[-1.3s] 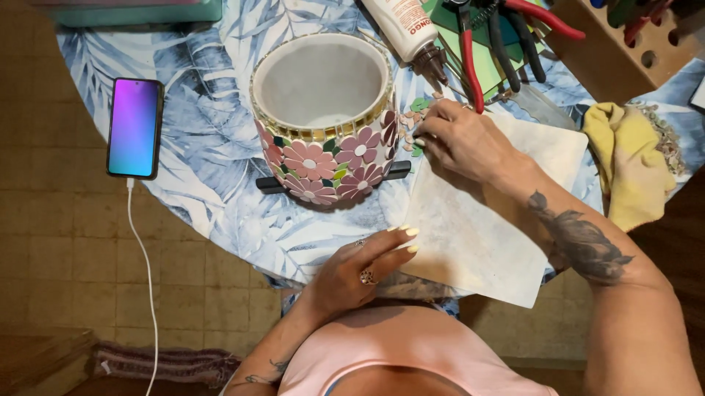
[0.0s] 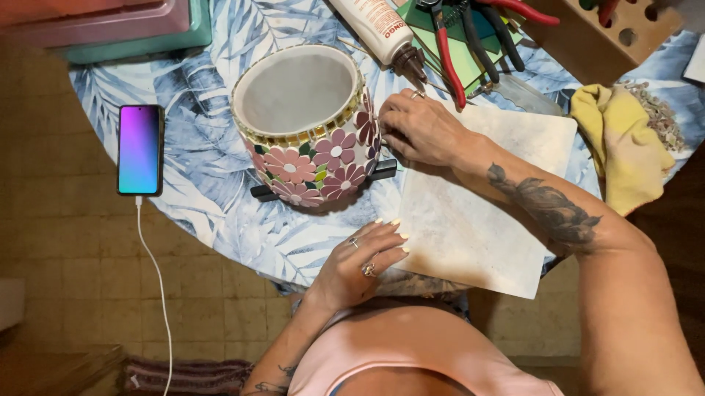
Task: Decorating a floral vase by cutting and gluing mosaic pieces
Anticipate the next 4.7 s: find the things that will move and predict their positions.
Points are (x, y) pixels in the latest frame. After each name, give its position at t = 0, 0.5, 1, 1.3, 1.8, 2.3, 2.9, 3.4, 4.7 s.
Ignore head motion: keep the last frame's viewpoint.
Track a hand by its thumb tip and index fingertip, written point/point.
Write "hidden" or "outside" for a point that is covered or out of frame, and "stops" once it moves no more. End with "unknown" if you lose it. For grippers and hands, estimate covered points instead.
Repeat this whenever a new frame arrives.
green leaf-shaped mosaic piece: hidden hidden (423, 229) (416, 221) (408, 220) hidden hidden hidden hidden
red-handled tile nippers: (447, 11) (447, 11) (447, 11) (447, 11) (447, 11) (447, 11) (449, 14) (552, 56) (566, 307)
left hand: (393, 256)/(406, 253) (389, 252)/(409, 222) (403, 247)/(423, 214) (396, 244)/(414, 209) (392, 242)/(408, 204) (418, 252)/(431, 240) (415, 256)/(419, 247) (418, 252)/(429, 246) (540, 283)/(539, 280)
right hand: (386, 138)/(387, 132) (416, 159)/(420, 152) (430, 243)/(436, 244) (450, 238)/(451, 240) (459, 234)/(461, 234) (525, 117)/(531, 111) (441, 88)/(500, 22) (550, 87)/(531, 43) (587, 351)/(579, 306)

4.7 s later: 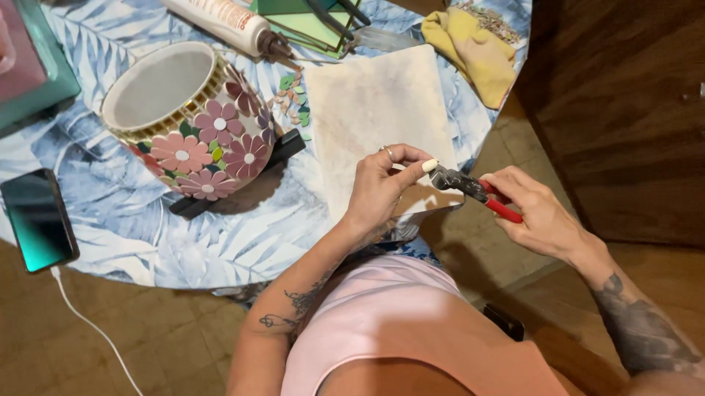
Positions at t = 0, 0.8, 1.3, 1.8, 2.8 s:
red-handled tile nippers: (476, 189) (454, 187) (454, 192) (453, 196) (455, 203)
left hand: (430, 164)/(430, 164) (404, 160)/(414, 162) (406, 172)/(402, 182) (407, 175)/(403, 187) (408, 182)/(405, 191)
right hand: (503, 215)/(481, 181) (495, 209)/(470, 183) (497, 212)/(470, 187) (493, 213)/(467, 185) (494, 220)/(469, 192)

